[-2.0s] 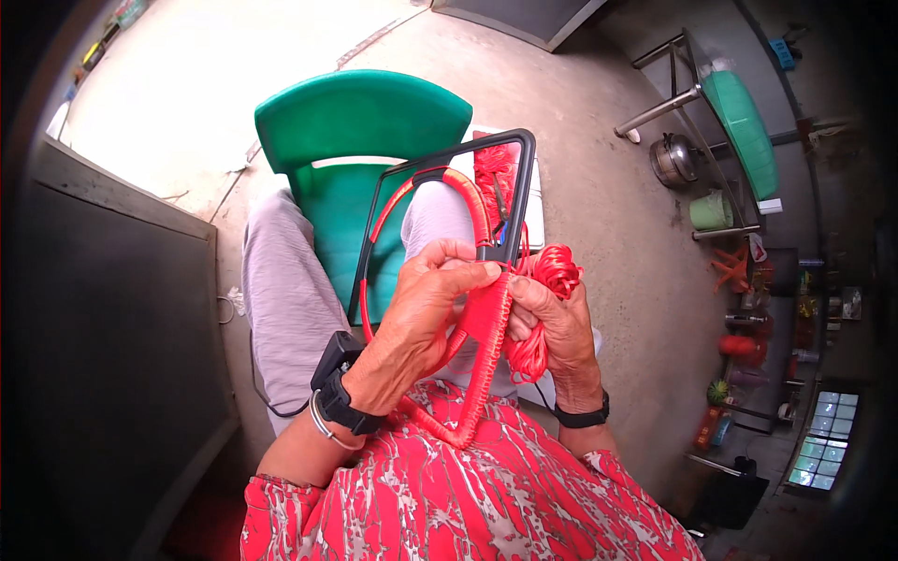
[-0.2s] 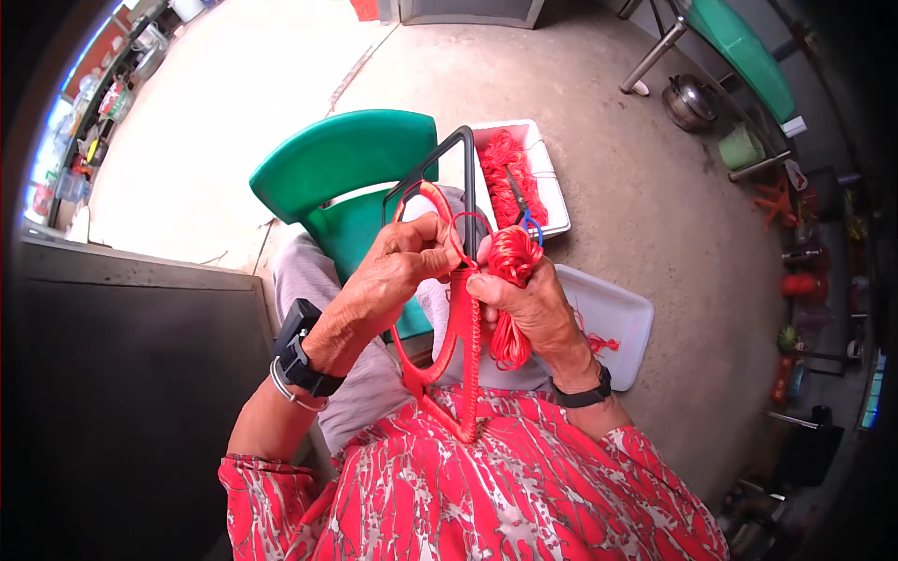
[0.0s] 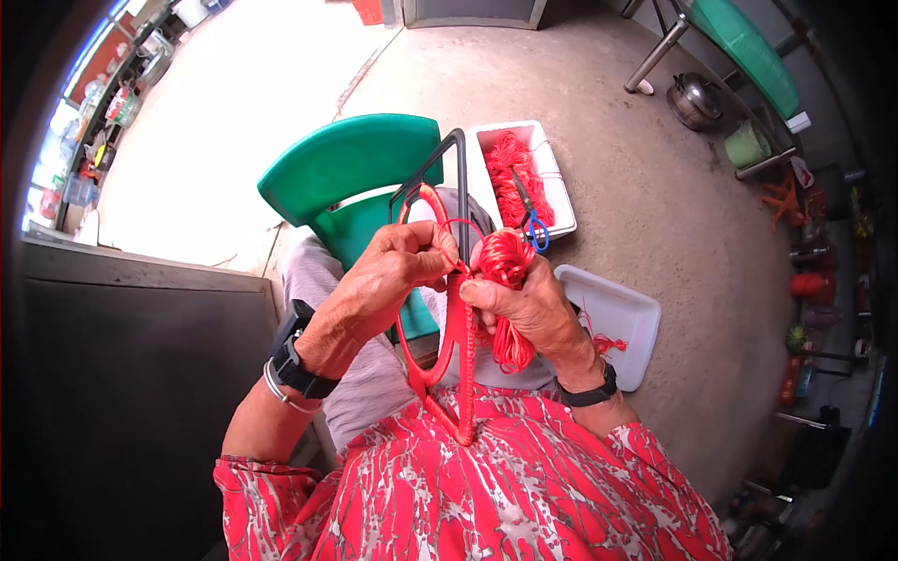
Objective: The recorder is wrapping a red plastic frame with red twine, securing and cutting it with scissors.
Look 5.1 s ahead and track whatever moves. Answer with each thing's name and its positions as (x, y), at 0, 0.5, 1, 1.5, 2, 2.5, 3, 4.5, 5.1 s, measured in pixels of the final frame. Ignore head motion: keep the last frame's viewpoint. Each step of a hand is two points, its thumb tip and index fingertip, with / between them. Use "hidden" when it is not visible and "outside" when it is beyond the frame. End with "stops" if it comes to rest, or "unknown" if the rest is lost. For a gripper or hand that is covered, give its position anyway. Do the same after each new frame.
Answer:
black plastic frame partly wrapped in red twine: (441, 283) (430, 288) (428, 289) (426, 291) (419, 282) (406, 275) (412, 277) (300, 339) (450, 274)
bundle of red twine: (509, 295) (490, 300) (487, 301) (483, 300) (486, 297) (480, 288) (485, 291) (303, 462) (622, 282)
left hand: (454, 257)/(450, 263) (430, 262)/(431, 275) (430, 279)/(423, 281) (425, 287)/(420, 291) (425, 294)/(418, 293) (424, 287)/(414, 274) (414, 283)/(407, 271) (267, 358)/(285, 316) (474, 258)/(496, 262)
right hand: (467, 287)/(475, 274) (446, 304)/(455, 290) (443, 311)/(449, 292) (438, 310)/(448, 292) (441, 303)/(448, 286) (436, 291)/(439, 269) (446, 289)/(444, 271) (285, 470)/(270, 459) (610, 251)/(632, 268)

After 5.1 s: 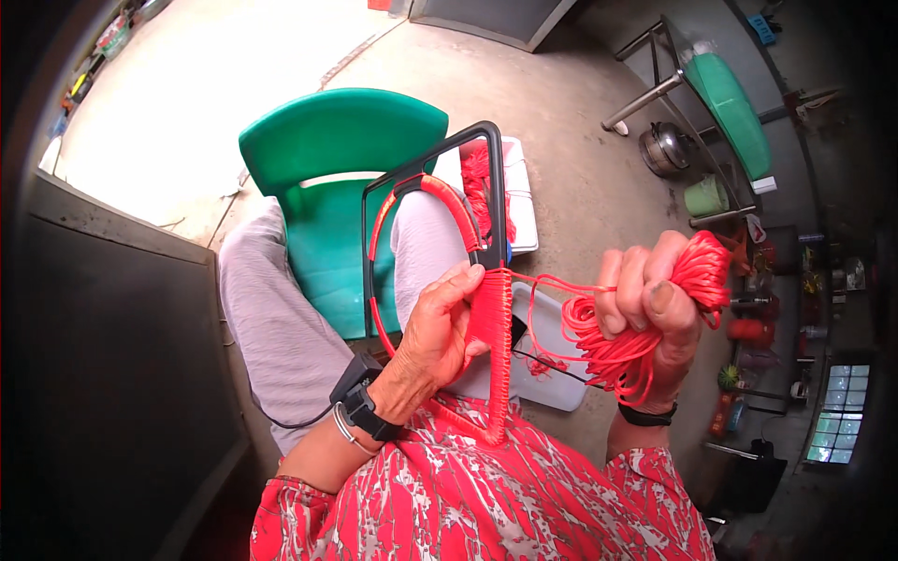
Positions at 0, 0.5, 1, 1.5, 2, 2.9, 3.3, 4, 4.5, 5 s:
black plastic frame partly wrapped in red twine: (442, 278) (448, 287) (461, 296) (439, 282) (438, 299) (438, 258) (440, 273) (438, 266) (427, 280) (360, 279)
bundle of red twine: (657, 309) (666, 307) (629, 308) (694, 298) (661, 281) (438, 231) (448, 261) (453, 227) (421, 228) (323, 246)
left hand: (470, 264)/(491, 272) (496, 274)/(504, 285) (520, 294)/(524, 305) (483, 286)/(490, 282) (498, 268)/(496, 251) (441, 264)/(450, 275) (452, 281)/(450, 277) (450, 237)/(445, 237) (406, 211)/(409, 222) (257, 219)/(276, 201)
right hand: (658, 281)/(660, 298) (677, 277)/(675, 294) (586, 315)/(609, 302) (653, 279)/(667, 278) (603, 276)/(604, 243) (466, 230)/(448, 246) (451, 284)/(445, 264) (528, 183)/(535, 153) (502, 262)/(490, 237) (400, 302)/(405, 314)

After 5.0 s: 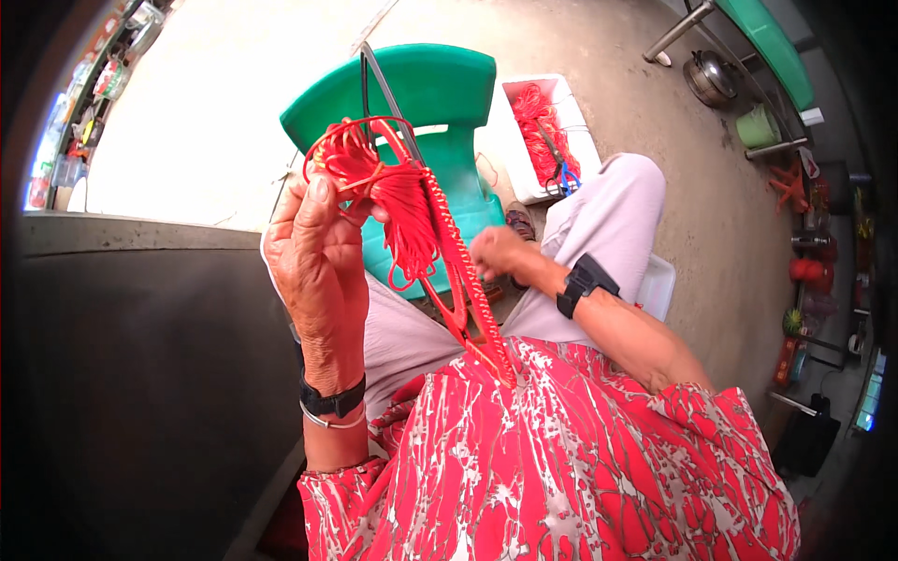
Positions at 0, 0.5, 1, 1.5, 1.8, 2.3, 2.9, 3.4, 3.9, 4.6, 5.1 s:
black plastic frame partly wrapped in red twine: (428, 224) (440, 198) (482, 173) (513, 210) (469, 204) (494, 238) (503, 236) (505, 241) (522, 235) (499, 219) (491, 215)
bundle of red twine: (386, 196) (401, 197) (451, 174) (475, 191) (426, 194) (480, 195) (523, 198) (545, 244) (534, 250) (507, 216) (507, 210)
green plastic chair: (410, 147) (435, 144) (424, 147) (433, 172) (407, 169) stops
left hand: (314, 181)/(331, 161) (309, 173)/(338, 151) (363, 147)/(394, 138) (394, 148)/(427, 145) (349, 166)/(368, 166) (427, 157)/(443, 162) (480, 149)/(498, 151) (501, 200)/(517, 206) (495, 210)/(507, 221) (470, 179)/(481, 191) (469, 171)/(480, 180)
right hand: (468, 251)/(475, 262) (497, 179)/(510, 175) (483, 174)/(492, 187) (483, 203)/(492, 203) (520, 165)/(496, 165) (537, 302)/(507, 219) (564, 305)/(525, 224) (601, 331)/(549, 246) (622, 331)/(548, 250) (587, 285)/(523, 207) (573, 267)/(516, 198)

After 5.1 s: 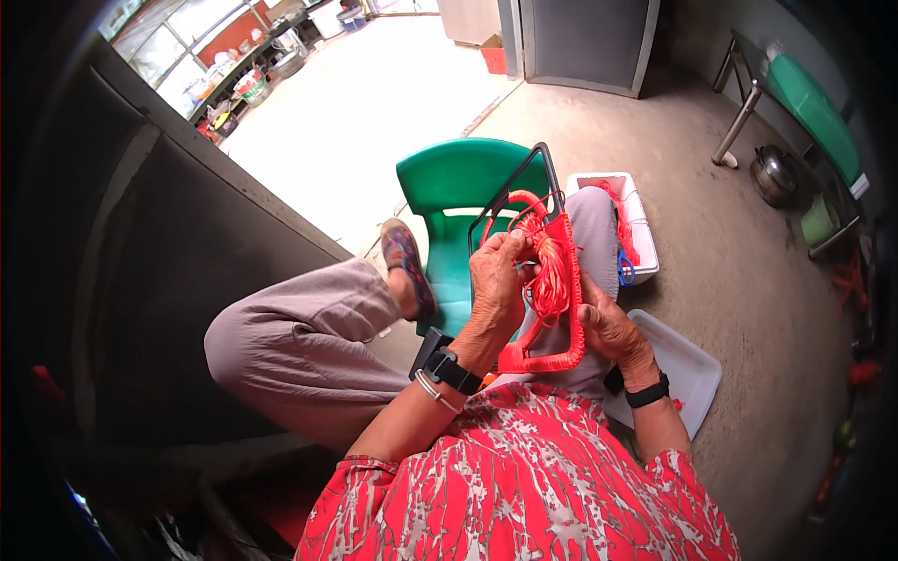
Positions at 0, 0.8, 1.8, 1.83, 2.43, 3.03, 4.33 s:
black plastic frame partly wrapped in red twine: (529, 266) (525, 266) (528, 268) (532, 265) (552, 252) (542, 256) (541, 240)
bundle of red twine: (544, 266) (552, 266) (547, 284) (547, 282) (558, 248) (576, 248) (687, 180)
left hand: (516, 231)/(524, 240) (522, 230)/(531, 240) (534, 246)/(539, 259) (534, 246)/(537, 258) (542, 227)/(543, 232) (548, 230)/(555, 241) (518, 196)/(526, 200)
right hand: (588, 308)/(555, 260) (588, 307)/(560, 262) (612, 323)/(605, 283) (618, 316)/(609, 284) (600, 239)/(599, 225) (581, 250)/(581, 233) (728, 143)/(704, 143)

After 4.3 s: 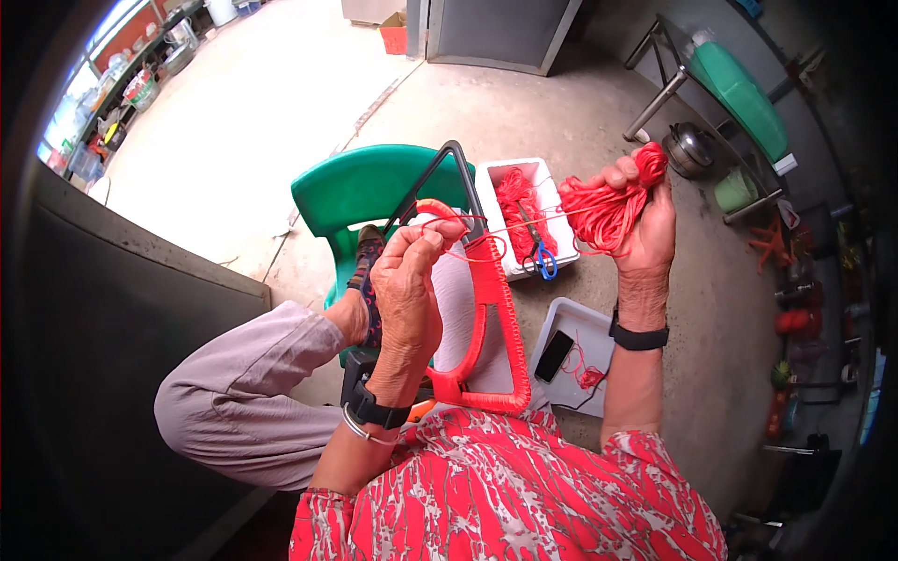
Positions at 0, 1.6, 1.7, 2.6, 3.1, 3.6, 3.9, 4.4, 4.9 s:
black plastic frame partly wrapped in red twine: (460, 280) (450, 284) (449, 284) (454, 298) (453, 297) (464, 292) (466, 291) (463, 291) (369, 328)
bundle of red twine: (615, 201) (545, 269) (551, 268) (576, 267) (578, 281) (597, 288) (599, 289) (606, 272) (494, 254)
left hand: (432, 235)/(441, 237) (464, 260)/(492, 252) (462, 261)/(491, 254) (481, 283)/(520, 283) (506, 295)/(523, 291) (491, 280)/(520, 279) (493, 283)/(513, 286) (470, 268)/(504, 284) (329, 291)/(364, 280)
right hand: (663, 164)/(638, 166) (526, 262)/(523, 252) (531, 262)/(532, 254) (575, 228)/(587, 249) (566, 265)/(576, 274) (593, 260)/(593, 276) (592, 269)/(593, 282) (586, 256)/(585, 262) (442, 262)/(455, 257)

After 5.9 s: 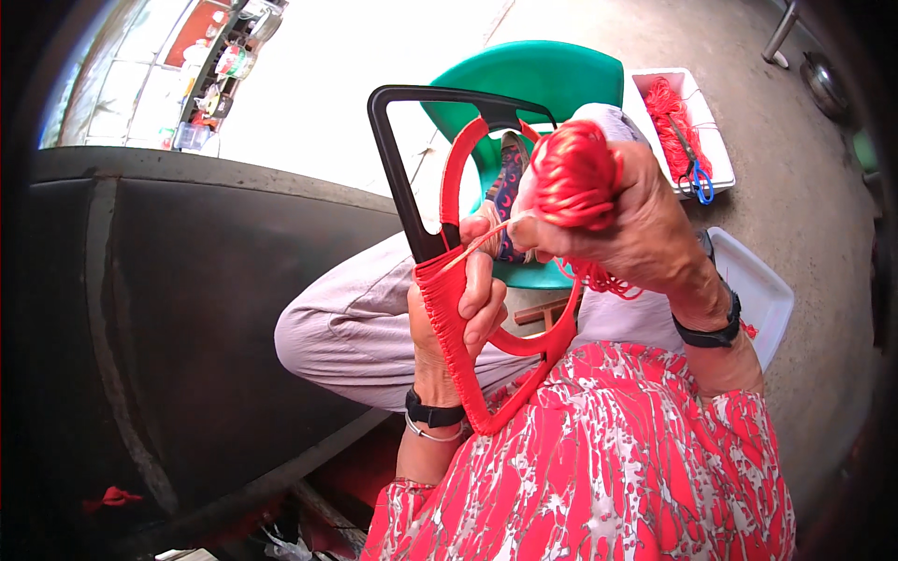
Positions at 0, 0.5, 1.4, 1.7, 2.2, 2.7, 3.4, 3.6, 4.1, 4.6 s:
black plastic frame partly wrapped in red twine: (477, 255) (507, 242) (597, 222) (599, 228) (602, 232) (605, 236) (608, 241) (609, 241) (610, 236) (604, 234)
bundle of red twine: (579, 196) (647, 206) (695, 232) (704, 252) (720, 256) (720, 274) (722, 275) (724, 271) (726, 265) (742, 254)
left hand: (442, 259)/(483, 222) (474, 230)/(510, 199) (606, 203)/(622, 212) (617, 223)/(632, 231) (628, 221)/(647, 225) (632, 233)/(651, 243) (626, 226)/(655, 237) (639, 231)/(661, 244) (640, 236)/(662, 246) (649, 226)/(666, 228)
right hand: (516, 237)/(537, 214) (605, 200)/(601, 169) (652, 243)/(660, 220) (660, 265)/(671, 239) (681, 253)/(687, 239) (678, 259)/(690, 254) (680, 258)/(693, 253) (682, 258)/(694, 252) (685, 252)/(695, 250) (746, 222)/(737, 213)

